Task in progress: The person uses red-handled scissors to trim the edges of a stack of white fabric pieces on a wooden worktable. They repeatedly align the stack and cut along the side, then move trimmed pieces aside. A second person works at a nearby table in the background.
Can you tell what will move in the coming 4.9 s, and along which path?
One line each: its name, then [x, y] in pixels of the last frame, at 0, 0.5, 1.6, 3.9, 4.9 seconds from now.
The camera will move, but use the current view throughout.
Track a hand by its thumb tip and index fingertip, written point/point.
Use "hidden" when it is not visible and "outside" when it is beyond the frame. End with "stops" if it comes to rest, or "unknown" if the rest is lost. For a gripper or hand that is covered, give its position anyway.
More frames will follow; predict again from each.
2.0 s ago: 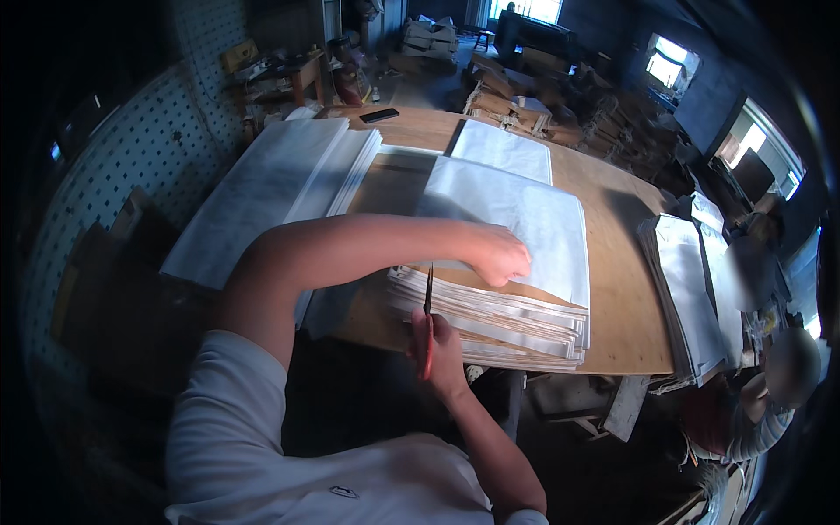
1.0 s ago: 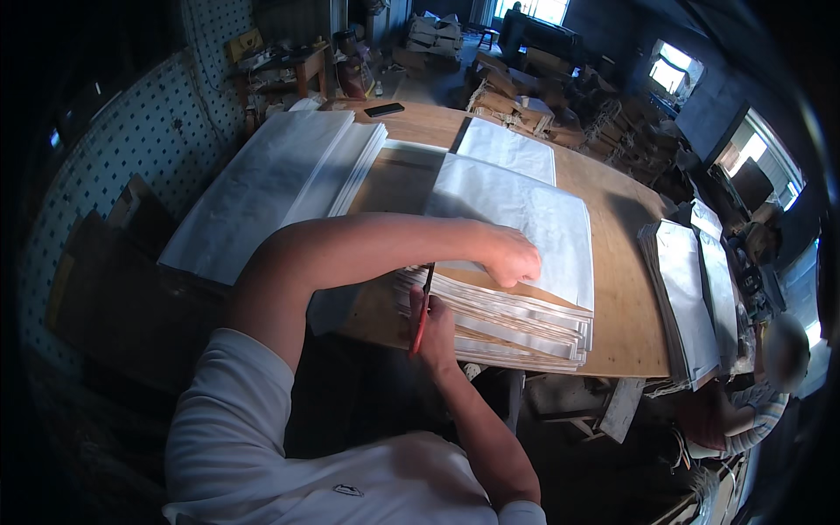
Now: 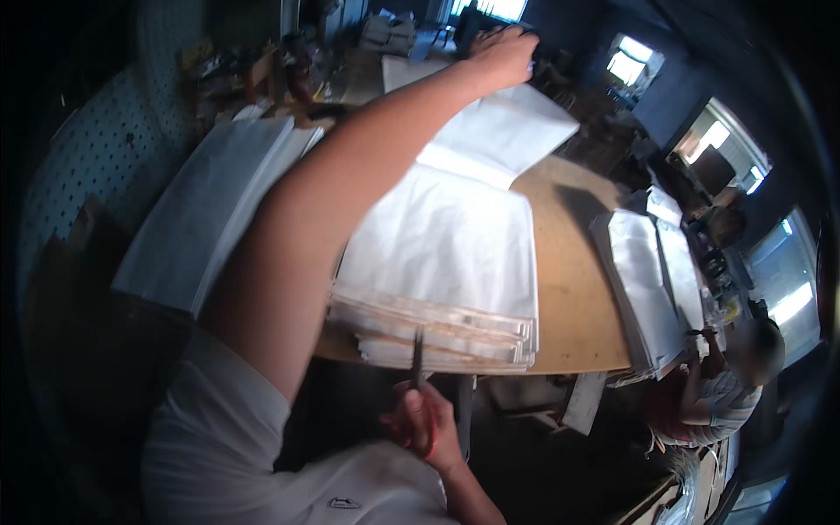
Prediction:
red-handled scissors: [416, 390] [459, 363] [497, 356] [369, 326] [438, 382]
white bag with brown lining: [488, 126] [464, 147] [464, 147] [464, 147] hidden
white bag with brown lining: [441, 241] [441, 241] [454, 234] [462, 233] [460, 154]
left hand: [524, 56]/[525, 52] [431, 306]/[460, 270] [434, 286]/[428, 285] [448, 288]/[444, 285] [450, 287]/[479, 256]
right hand: [409, 390]/[397, 394] [469, 355]/[436, 361] [503, 346]/[475, 360] [358, 303]/[359, 334] [444, 374]/[415, 380]

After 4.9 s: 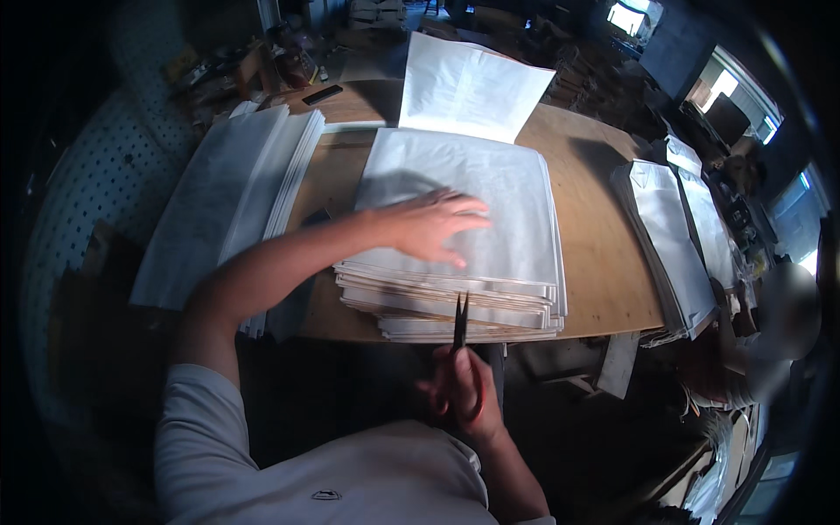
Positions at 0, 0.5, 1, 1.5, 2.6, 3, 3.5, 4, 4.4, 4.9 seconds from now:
red-handled scissors: [459, 356] [471, 332] [472, 327] [499, 344] [530, 314] [455, 358] [376, 304] [376, 303] [381, 335] [450, 368]
white bag with brown lining: [455, 202] [455, 202] [455, 202] [460, 200] [467, 199] [458, 201] [454, 197] [454, 198] [452, 192] [477, 93]
left hand: [462, 252]/[489, 215] [446, 277]/[470, 233] [452, 275]/[471, 239] [450, 251]/[450, 246] [447, 259]/[441, 258] [460, 254]/[446, 249] [464, 256]/[456, 252] [464, 258]/[457, 255] [471, 241]/[462, 238] [519, 95]/[522, 85]
right hand: [464, 348]/[436, 356] [478, 320]/[449, 332] [479, 317]/[449, 330] [505, 334]/[478, 345] [523, 297]/[511, 321] [444, 350]/[439, 362] [362, 287]/[367, 316] [359, 281]/[365, 309] [365, 329]/[372, 352] [442, 365]/[427, 374]

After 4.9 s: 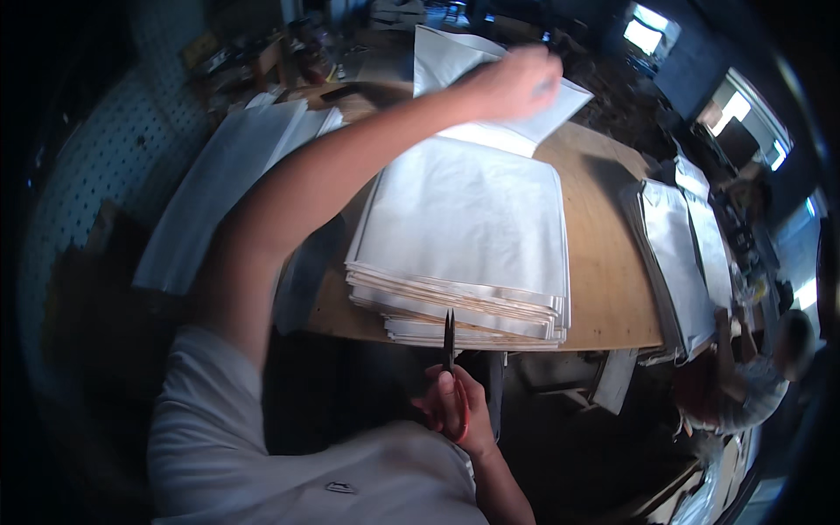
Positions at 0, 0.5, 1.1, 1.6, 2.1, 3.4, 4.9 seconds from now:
red-handled scissors: [449, 373] [458, 368] [455, 372] [501, 352] [530, 326] [525, 345] [380, 306]
white bag with brown lining: [488, 100] [464, 114] stops
left hand: [529, 103]/[532, 93] [415, 280]/[453, 241] [417, 274]/[450, 239] [438, 261]/[438, 258] [437, 262]/[433, 264] [441, 262]/[432, 262] [449, 260]/[449, 260]
right hand: [442, 370]/[426, 377] [455, 367]/[436, 375] [453, 370]/[434, 378] [502, 349]/[480, 356] [534, 313]/[510, 332] [515, 336]/[503, 356] [365, 290]/[371, 312]

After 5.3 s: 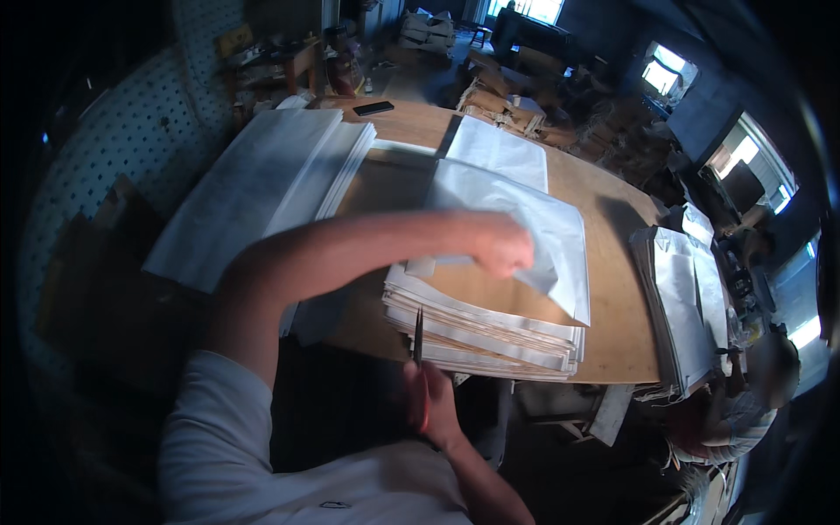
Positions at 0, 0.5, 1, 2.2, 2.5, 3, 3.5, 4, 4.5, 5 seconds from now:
red-handled scissors: [419, 367] [474, 406] [482, 407] [540, 372] [545, 360] [542, 358] [446, 383] [409, 324] [411, 322] [457, 406]
white bag with brown lining: [509, 230] [504, 153] stops
white bag with brown lining: hidden [502, 251] [502, 251] [500, 239] [497, 238] [494, 238] [494, 242] [501, 238] [504, 238] [504, 227]
left hand: [510, 265]/[509, 262] [524, 268]/[542, 241] [461, 313]/[487, 278] [469, 288]/[471, 289] [466, 289]/[467, 291] [470, 290]/[469, 292] [483, 291]/[475, 288] [485, 294]/[481, 290] [487, 294]/[483, 291] [548, 208]/[540, 207]
right hand: [407, 361]/[404, 377] [467, 403]/[451, 409] [480, 404]/[460, 409] [542, 365]/[522, 384] [548, 350]/[523, 365] [539, 346]/[522, 365] [436, 378]/[432, 388] [396, 308]/[396, 332] [394, 305]/[394, 323] [444, 403]/[436, 405]

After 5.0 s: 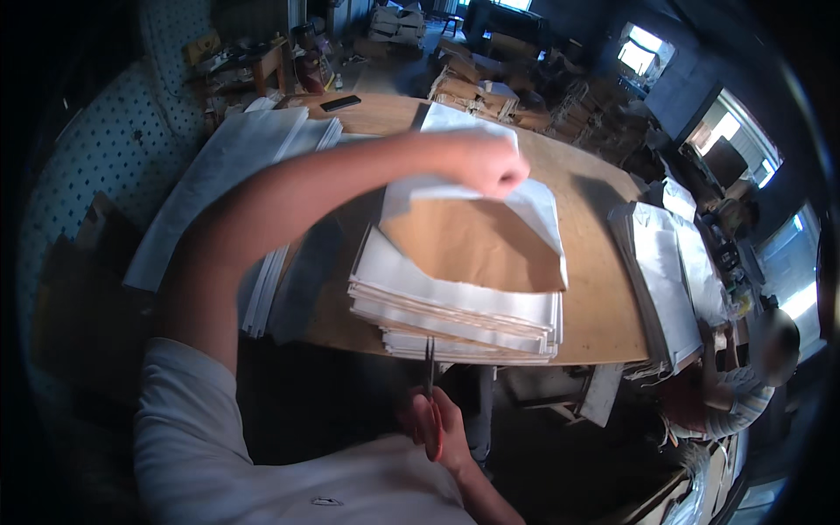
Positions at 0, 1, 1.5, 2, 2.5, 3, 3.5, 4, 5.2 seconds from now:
red-handled scissors: [429, 396] [471, 396] [518, 357] [518, 346] [455, 383] [374, 320] [374, 319] [414, 384] [468, 399]
white bag with brown lining: [472, 210] [463, 136] [463, 136] [463, 136] [463, 136] [463, 136] [463, 136] hidden hidden
white bag with brown lining: hidden [451, 229] [453, 222] [451, 222] [462, 227] [471, 222] [471, 222] [519, 153] [467, 137]
left hand: [504, 185]/[497, 185] [435, 293]/[447, 276] [440, 280]/[435, 279] [437, 286]/[435, 284] [453, 284]/[445, 278] [457, 283]/[447, 278] [457, 283]/[449, 280] [519, 105]/[520, 107] [445, 304]/[463, 264]
right hand: [413, 394]/[408, 397] [466, 393]/[451, 395] [522, 349]/[498, 364] [513, 334]/[499, 356] [443, 375]/[435, 384] [360, 308]/[368, 331] [357, 308]/[365, 330] [399, 386]/[397, 397] [469, 395]/[448, 397]

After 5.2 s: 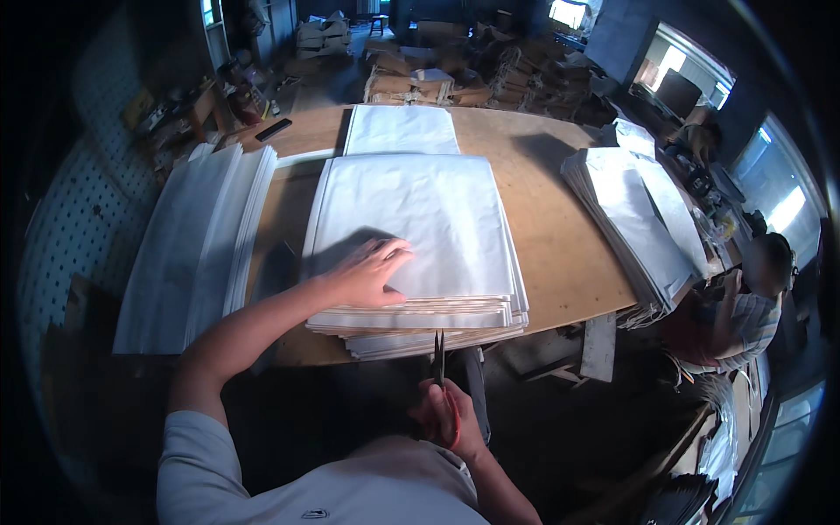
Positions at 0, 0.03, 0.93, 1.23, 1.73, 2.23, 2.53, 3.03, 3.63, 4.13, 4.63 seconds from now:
red-handled scissors: [438, 387] [440, 384] [465, 388] [469, 384] [474, 366] [490, 326] [486, 323] [474, 362] [343, 336] [341, 325] [342, 347]
left hand: [399, 297]/[408, 253] [401, 297]/[409, 253] [431, 296]/[429, 255] [443, 292]/[446, 256] [403, 282]/[411, 275] [401, 278]/[402, 276] [400, 282]/[401, 282] [380, 285]/[383, 277] [374, 281]/[370, 275] [376, 281]/[373, 276] [375, 265]/[370, 263]
right hand: [435, 383]/[421, 389] [436, 382]/[422, 388] [460, 386]/[445, 389] [463, 382]/[447, 387] [469, 366]/[454, 371] [484, 317]/[475, 343] [480, 315]/[471, 339] [457, 358]/[455, 375] [326, 330]/[338, 350] [322, 316]/[337, 333] [326, 345]/[338, 364]

